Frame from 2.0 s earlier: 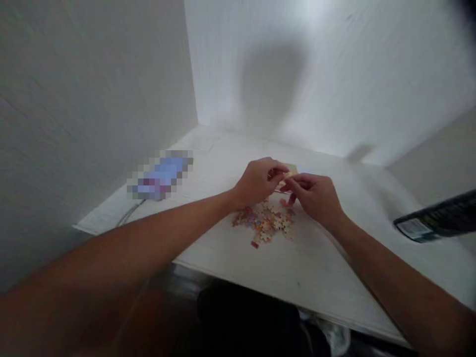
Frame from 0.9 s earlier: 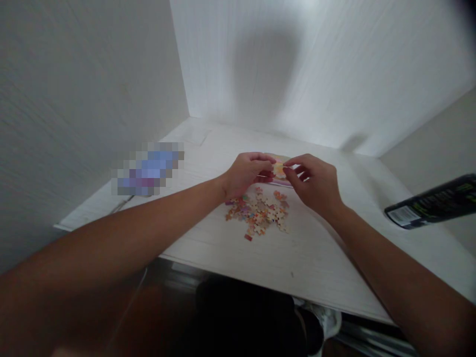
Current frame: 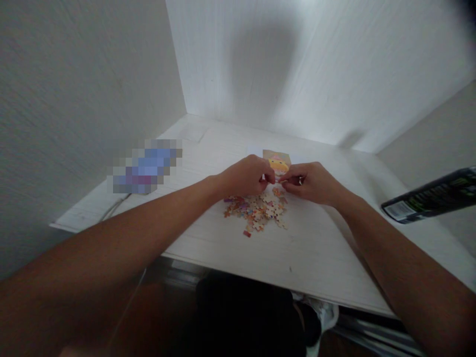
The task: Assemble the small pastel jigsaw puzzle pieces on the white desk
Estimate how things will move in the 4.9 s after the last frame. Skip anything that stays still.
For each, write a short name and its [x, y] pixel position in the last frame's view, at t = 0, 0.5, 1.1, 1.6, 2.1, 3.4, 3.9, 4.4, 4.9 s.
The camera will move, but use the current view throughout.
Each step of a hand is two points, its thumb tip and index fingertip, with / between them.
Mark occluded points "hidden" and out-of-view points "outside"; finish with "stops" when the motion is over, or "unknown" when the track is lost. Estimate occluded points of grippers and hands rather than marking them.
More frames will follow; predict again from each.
left hand: [263, 183]/[273, 186] [264, 187]/[271, 191] [253, 184]/[271, 180] [260, 184]/[271, 176] [251, 187]/[263, 182] [254, 193]/[256, 194] [264, 199]/[265, 198] [259, 193]/[260, 194] [274, 200]/[267, 194]
right hand: [286, 185]/[279, 184] [290, 190]/[282, 189] [283, 194]/[278, 191] [280, 195]/[276, 189] [276, 184]/[274, 180] [283, 191]/[273, 192] [283, 199]/[272, 196] [277, 200]/[273, 198] [280, 194]/[275, 196]

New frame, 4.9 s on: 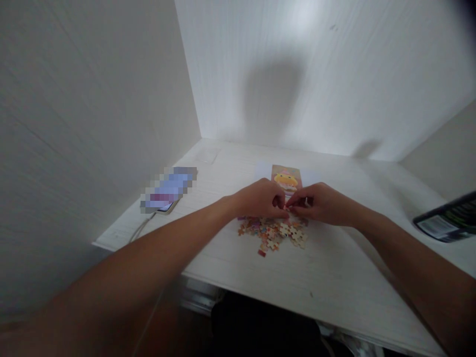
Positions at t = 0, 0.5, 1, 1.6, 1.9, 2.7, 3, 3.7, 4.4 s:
left hand: [289, 217]/[281, 211] [286, 211]/[283, 213] [278, 210]/[275, 212] [292, 239]/[287, 230] [291, 238]/[289, 231] [253, 189]/[257, 189] [260, 200]/[257, 200] [252, 205]/[260, 201] [257, 203]/[253, 205]
right hand: [294, 211]/[290, 212] [297, 208]/[291, 207] [299, 235]/[293, 229] [300, 241]/[297, 234] [302, 248]/[297, 237] [296, 243]/[292, 236] [296, 220]/[296, 216] [287, 201]/[283, 200] [294, 190]/[289, 191]

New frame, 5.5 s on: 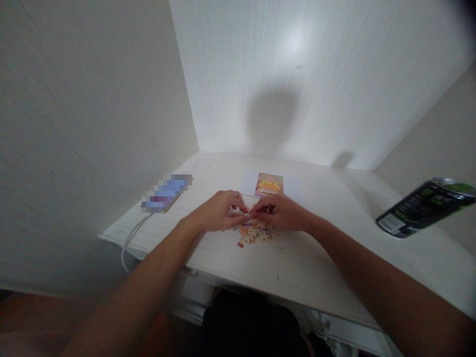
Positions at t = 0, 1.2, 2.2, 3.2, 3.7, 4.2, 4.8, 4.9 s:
pile of pastel jigsaw pieces: [253, 230] [254, 232] [243, 223] [239, 220] [243, 224] [247, 222] [248, 221] [243, 215]
left hand: [249, 219]/[248, 216] [236, 221]/[243, 213] [225, 215]/[230, 209] [224, 205]/[225, 205] [232, 216]/[235, 214] [228, 214]/[234, 213] [252, 234]/[251, 225] [256, 242]/[256, 232]
right hand: [255, 217]/[251, 220] [253, 222]/[250, 223] [243, 218]/[239, 218] [252, 220]/[242, 223] [250, 220]/[245, 221] [257, 233]/[256, 227] [257, 237]/[259, 233] [256, 237]/[259, 233]

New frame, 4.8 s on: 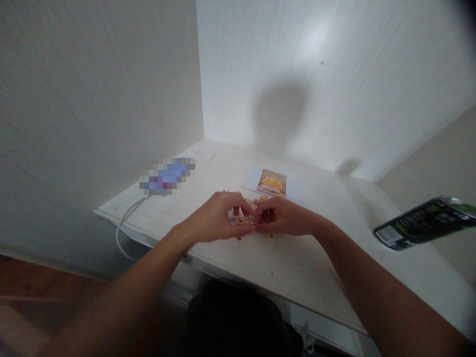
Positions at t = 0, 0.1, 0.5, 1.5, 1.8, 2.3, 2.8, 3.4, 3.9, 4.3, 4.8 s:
left hand: [253, 227]/[253, 218] [256, 235]/[256, 226] [230, 234]/[234, 237] [217, 251]/[222, 245] [221, 249]/[228, 240] [222, 246]/[224, 237] [223, 247]/[220, 239] [222, 245]/[217, 239] [228, 246]/[219, 240] [229, 247]/[220, 239] [224, 239]/[217, 234]
right hand: [257, 231]/[259, 228] [256, 231]/[258, 227] [255, 222]/[254, 221] [263, 239]/[264, 229] [262, 239]/[262, 230] [268, 246]/[264, 238] [282, 243]/[274, 226] [277, 237]/[279, 227] [281, 239]/[275, 230] [287, 240]/[280, 232] [290, 233]/[284, 236]

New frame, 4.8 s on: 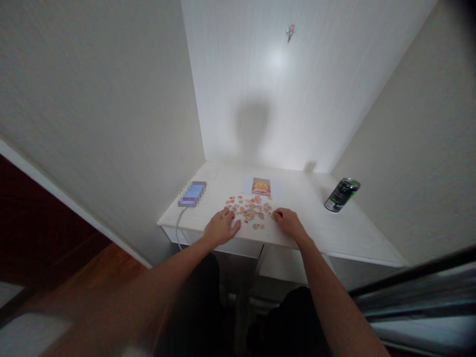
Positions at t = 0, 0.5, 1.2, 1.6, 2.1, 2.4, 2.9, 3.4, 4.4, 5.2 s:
pile of pastel jigsaw pieces: [249, 209] [249, 209] [249, 209] [249, 209] [249, 209] [250, 206] [248, 205] [247, 203] [251, 200] [251, 200]
red-pink jigsaw piece: hidden hidden hidden [265, 204] [279, 221] [286, 223] stops
left hand: [240, 221]/[235, 220] [237, 220]/[234, 220] [197, 319]/[203, 308] [194, 325]/[203, 310] [194, 286]/[200, 282] [193, 286]/[200, 281] [196, 284]/[202, 279] [196, 284]/[201, 279] [228, 218]/[229, 220] [227, 218]/[227, 215]
right hand: [275, 213]/[273, 216] [285, 214]/[283, 212] [256, 213]/[255, 212] [267, 206]/[265, 207] [277, 219]/[276, 219] [248, 219]/[249, 214] [248, 216]/[245, 213] [250, 214]/[247, 213] [269, 233]/[263, 230] [265, 209]/[261, 209]

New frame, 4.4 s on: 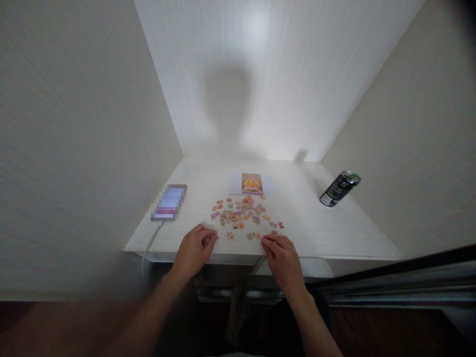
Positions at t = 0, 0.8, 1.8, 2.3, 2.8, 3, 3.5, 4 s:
pile of pastel jigsaw pieces: [242, 213] [242, 213] [242, 213] [254, 215] [243, 214] [240, 215] stops
left hand: [217, 235]/[218, 235] [216, 237]/[215, 231] [261, 210]/[261, 209] [248, 229]/[246, 216] [230, 242]/[230, 218] [228, 241]/[227, 220] [225, 246]/[228, 228] [227, 248]/[231, 225]
right hand: [266, 246]/[260, 242] [259, 216]/[254, 214] [275, 207]/[272, 205] [266, 220]/[261, 216] [238, 234]/[236, 220] [232, 235]/[228, 223] [234, 236]/[230, 226] [236, 236]/[229, 227]

